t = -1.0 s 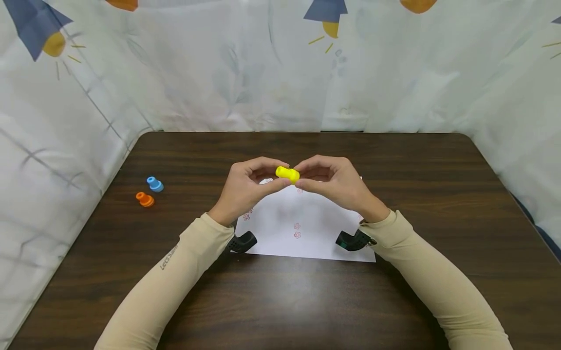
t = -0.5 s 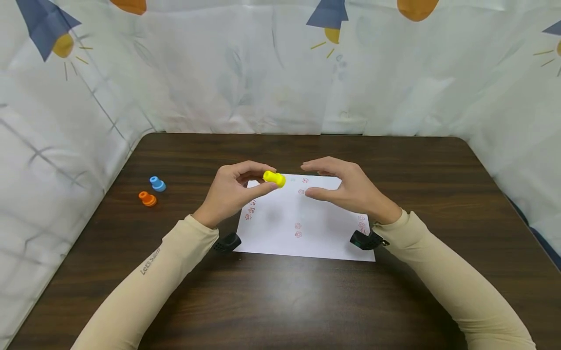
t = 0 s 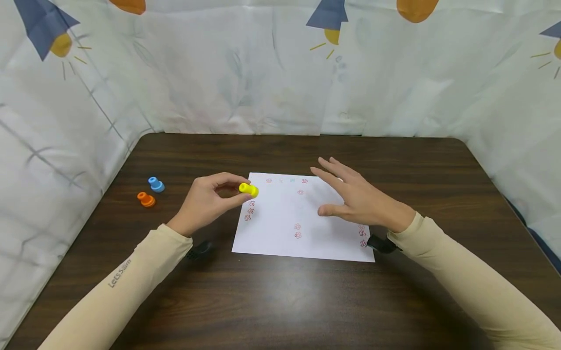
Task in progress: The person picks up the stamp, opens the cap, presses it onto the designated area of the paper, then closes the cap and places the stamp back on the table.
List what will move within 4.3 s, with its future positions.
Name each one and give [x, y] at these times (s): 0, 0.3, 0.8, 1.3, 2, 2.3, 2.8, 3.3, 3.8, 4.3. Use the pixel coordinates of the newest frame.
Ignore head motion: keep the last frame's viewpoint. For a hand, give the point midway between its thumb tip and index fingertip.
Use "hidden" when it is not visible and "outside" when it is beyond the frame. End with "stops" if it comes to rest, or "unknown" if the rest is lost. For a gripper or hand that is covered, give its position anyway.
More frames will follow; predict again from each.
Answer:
yellow stamp: [249, 190] [231, 193] [208, 198] [192, 203] [176, 210] [173, 209] [164, 206] [161, 205] [158, 205] [155, 204]
left hand: [239, 192] [220, 194] [197, 199] [182, 204] [164, 212] [161, 212] [151, 206] [147, 205] [144, 205] [141, 204]
right hand: [306, 190] [319, 196] [333, 206] [341, 214] [343, 218] stops

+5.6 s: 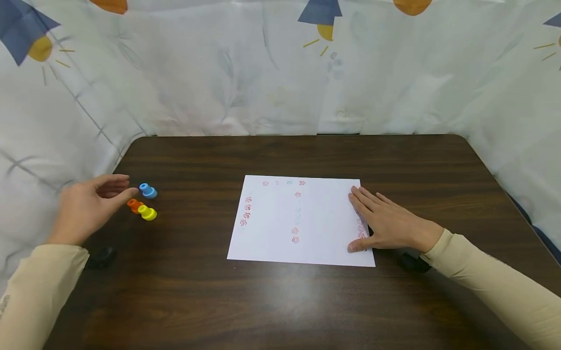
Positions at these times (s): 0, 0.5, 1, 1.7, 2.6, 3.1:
left hand: [119, 187] [125, 184] [129, 184] [134, 188] [132, 188] [125, 185]

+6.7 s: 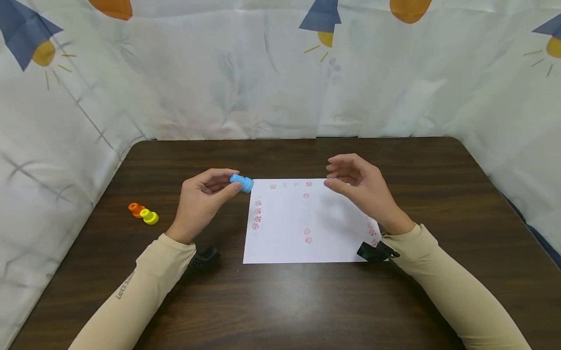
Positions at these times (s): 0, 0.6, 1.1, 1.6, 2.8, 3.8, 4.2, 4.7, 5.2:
blue stamp: [240, 182] [245, 186] [248, 188] [254, 195] stops
blue stamp cap: [249, 185] [254, 189] [256, 191] [263, 198] [265, 200] stops
left hand: [228, 181] [233, 185] [236, 188] [243, 194] [245, 198] stops
right hand: [320, 173] [294, 169] [273, 182] [260, 198] stops

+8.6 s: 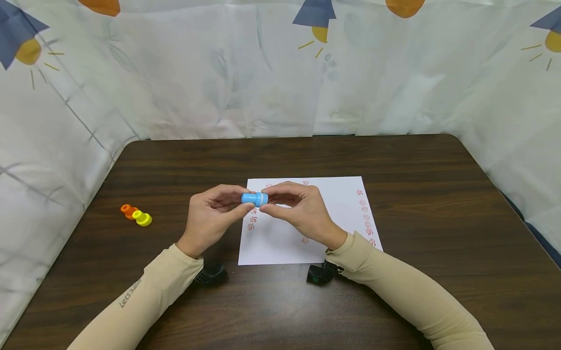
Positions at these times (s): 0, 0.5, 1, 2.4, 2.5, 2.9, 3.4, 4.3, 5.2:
blue stamp: [252, 198] [250, 197] [251, 197] [247, 213] [246, 215] [247, 222] [248, 230] [246, 240] [248, 241]
blue stamp cap: [265, 199] [265, 197] [269, 193] [294, 179] [295, 178] [304, 175] [313, 171] [319, 169] [319, 168]
left hand: [239, 201] [238, 199] [239, 199] [236, 217] [235, 218] [236, 227] [239, 235] [236, 246] [238, 246]
right hand: [253, 204] [255, 202] [259, 196] [285, 182] [287, 181] [295, 178] [305, 173] [310, 169] [311, 169]

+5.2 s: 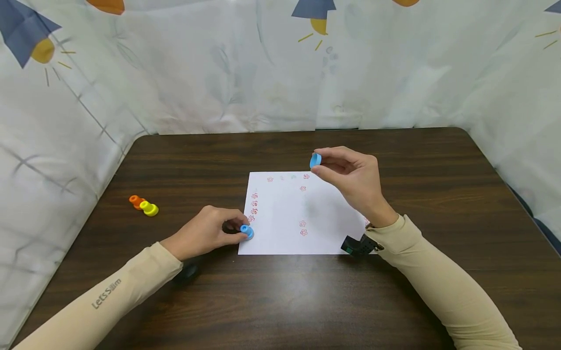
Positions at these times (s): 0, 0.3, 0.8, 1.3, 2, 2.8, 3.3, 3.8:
blue stamp: [247, 231] [247, 231] [247, 232] [248, 232] [248, 232] [247, 216] [247, 200] [257, 182]
left hand: [238, 236] [238, 236] [238, 238] [238, 239] [239, 239] [236, 223] [237, 204] [246, 187]

